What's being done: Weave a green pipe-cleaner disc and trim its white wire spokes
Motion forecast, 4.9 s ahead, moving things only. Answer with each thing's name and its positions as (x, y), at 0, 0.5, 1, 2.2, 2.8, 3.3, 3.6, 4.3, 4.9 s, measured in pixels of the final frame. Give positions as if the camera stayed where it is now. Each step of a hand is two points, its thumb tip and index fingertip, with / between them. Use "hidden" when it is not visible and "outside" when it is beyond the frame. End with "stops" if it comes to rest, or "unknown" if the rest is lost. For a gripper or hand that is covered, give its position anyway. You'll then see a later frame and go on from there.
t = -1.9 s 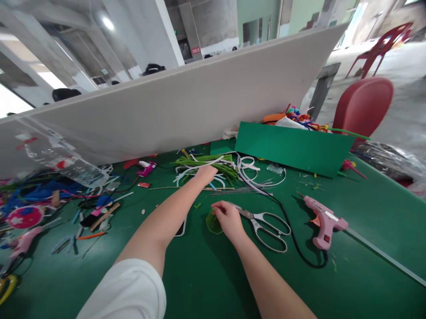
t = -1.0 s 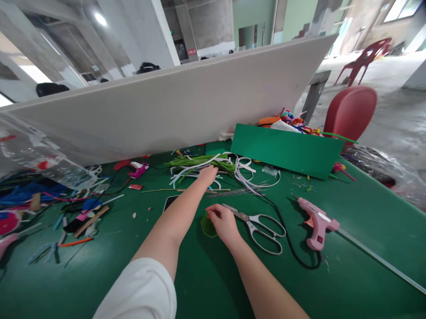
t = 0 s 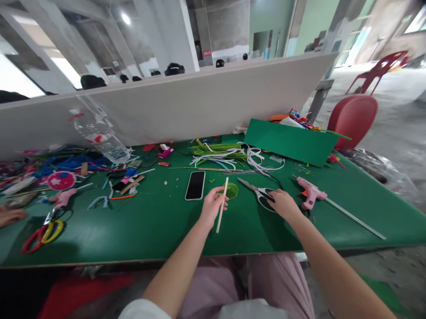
white-handled scissors: (258, 192) (278, 222) (275, 242) (273, 242) (275, 245) (295, 247) (297, 237) (296, 214) (285, 214)
white pipe cleaner: (222, 205) (225, 213) (233, 222) (234, 220) (237, 220) (257, 220) (260, 213) (254, 176) (260, 189)
white pipe cleaner piece: hidden hidden hidden hidden hidden hidden hidden (249, 185) (262, 173)
left hand: (226, 192)/(224, 188) (230, 211)/(234, 198) (239, 224)/(245, 205) (241, 214)/(240, 205) (245, 217)/(243, 200) (265, 216)/(264, 196) (268, 208)/(266, 191) (257, 172)/(256, 167) (265, 192)/(267, 192)
right hand: (271, 200)/(269, 195) (279, 234)/(280, 229) (276, 256)/(281, 250) (272, 251)/(281, 254) (274, 256)/(281, 256) (285, 251)/(303, 267) (286, 238)/(308, 258) (291, 213)/(299, 231) (293, 209)/(286, 230)

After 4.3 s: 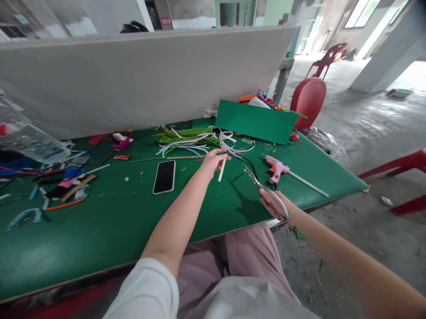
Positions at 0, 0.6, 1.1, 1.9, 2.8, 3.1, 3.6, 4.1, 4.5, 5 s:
white-handled scissors: (264, 190) (254, 191) (241, 183) (232, 170) stops
white pipe cleaner: (225, 159) (231, 172) (208, 170) (198, 167) (203, 170) (203, 171) (205, 167) stops
white pipe cleaner piece: (222, 170) (233, 156) stops
left hand: (228, 155)/(226, 151) (235, 174)/(238, 174) (213, 171)/(215, 169) (197, 171)/(202, 169) (199, 172)/(201, 173) (198, 171)/(200, 171) (202, 174)/(204, 173) (197, 172)/(199, 169) (195, 172)/(199, 169) (201, 173)/(204, 173)
right hand: (259, 189)/(266, 205) (261, 186)/(256, 206) (245, 189)/(240, 193) (200, 167)/(196, 164) (209, 169)/(208, 171) (208, 172)/(208, 173) (208, 164)/(209, 166) (207, 165)/(207, 167) (207, 170)/(206, 171) (207, 165)/(207, 167)

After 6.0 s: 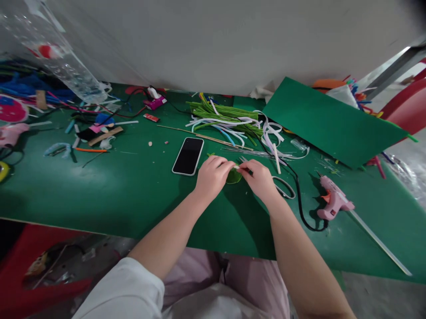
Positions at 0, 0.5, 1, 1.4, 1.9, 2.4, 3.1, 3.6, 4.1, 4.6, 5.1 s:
white pipe cleaner: (236, 167) (239, 163) (237, 163) (240, 162) (247, 156) (245, 157) (242, 158) (240, 160) (238, 162) (237, 166) (236, 166)
left hand: (231, 167)/(235, 165) (233, 166)/(235, 167) (232, 165)/(234, 165) (235, 166)/(236, 168) (213, 160)/(204, 144) (210, 160)/(204, 143) (217, 164)/(215, 150) (199, 187)/(192, 169) (217, 183)/(207, 158) (235, 170)/(236, 168) (180, 180)/(182, 170)
right hand: (240, 170)/(238, 170) (243, 163)/(241, 165) (241, 164)/(240, 165) (245, 161)/(244, 164) (255, 157)/(254, 160) (253, 157)/(252, 160) (249, 159)/(249, 161) (246, 160)/(246, 162) (245, 161)/(244, 163) (239, 166)/(239, 168) (241, 165)/(241, 167)

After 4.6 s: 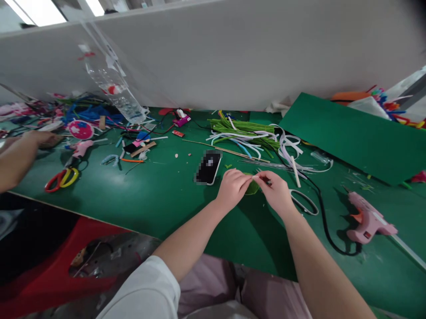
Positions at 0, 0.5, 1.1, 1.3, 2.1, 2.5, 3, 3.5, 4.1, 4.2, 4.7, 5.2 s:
left hand: (252, 181)/(253, 179) (201, 188)/(203, 179) (209, 170)/(205, 159) (212, 169)/(207, 158) (210, 159)/(204, 150) (195, 153)/(198, 157) (253, 181)/(254, 179) (251, 184)/(250, 188) (252, 184)/(250, 189) (250, 182)/(248, 186) stops

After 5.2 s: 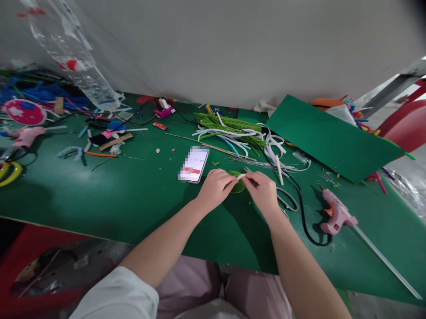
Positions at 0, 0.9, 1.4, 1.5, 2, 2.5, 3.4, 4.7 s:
right hand: (244, 178)/(242, 178) (244, 177)/(245, 180) (245, 174)/(243, 177) (244, 175)/(242, 178) (245, 175)/(244, 178) (253, 172)/(250, 171) (245, 177)/(244, 180) (245, 176)/(242, 177)

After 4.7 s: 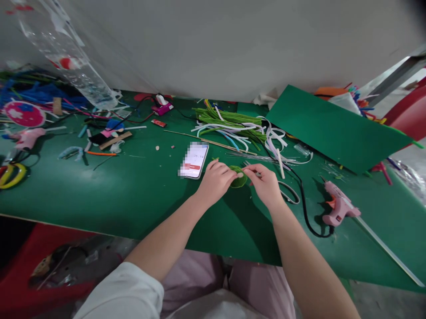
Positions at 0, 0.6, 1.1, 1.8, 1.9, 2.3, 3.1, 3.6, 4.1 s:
left hand: (236, 176)/(235, 177) (235, 173)/(235, 173) (236, 173)/(235, 175) (233, 174)/(238, 169) (233, 174)/(238, 169) (232, 175)/(240, 173) (239, 177)/(244, 169) (237, 172)/(236, 169) (237, 173)/(239, 172)
right hand: (245, 170)/(242, 171) (238, 176)/(238, 178) (241, 171)/(239, 172) (238, 175)/(238, 177) (238, 175)/(238, 177) (239, 175)/(239, 177) (245, 169)/(243, 171) stops

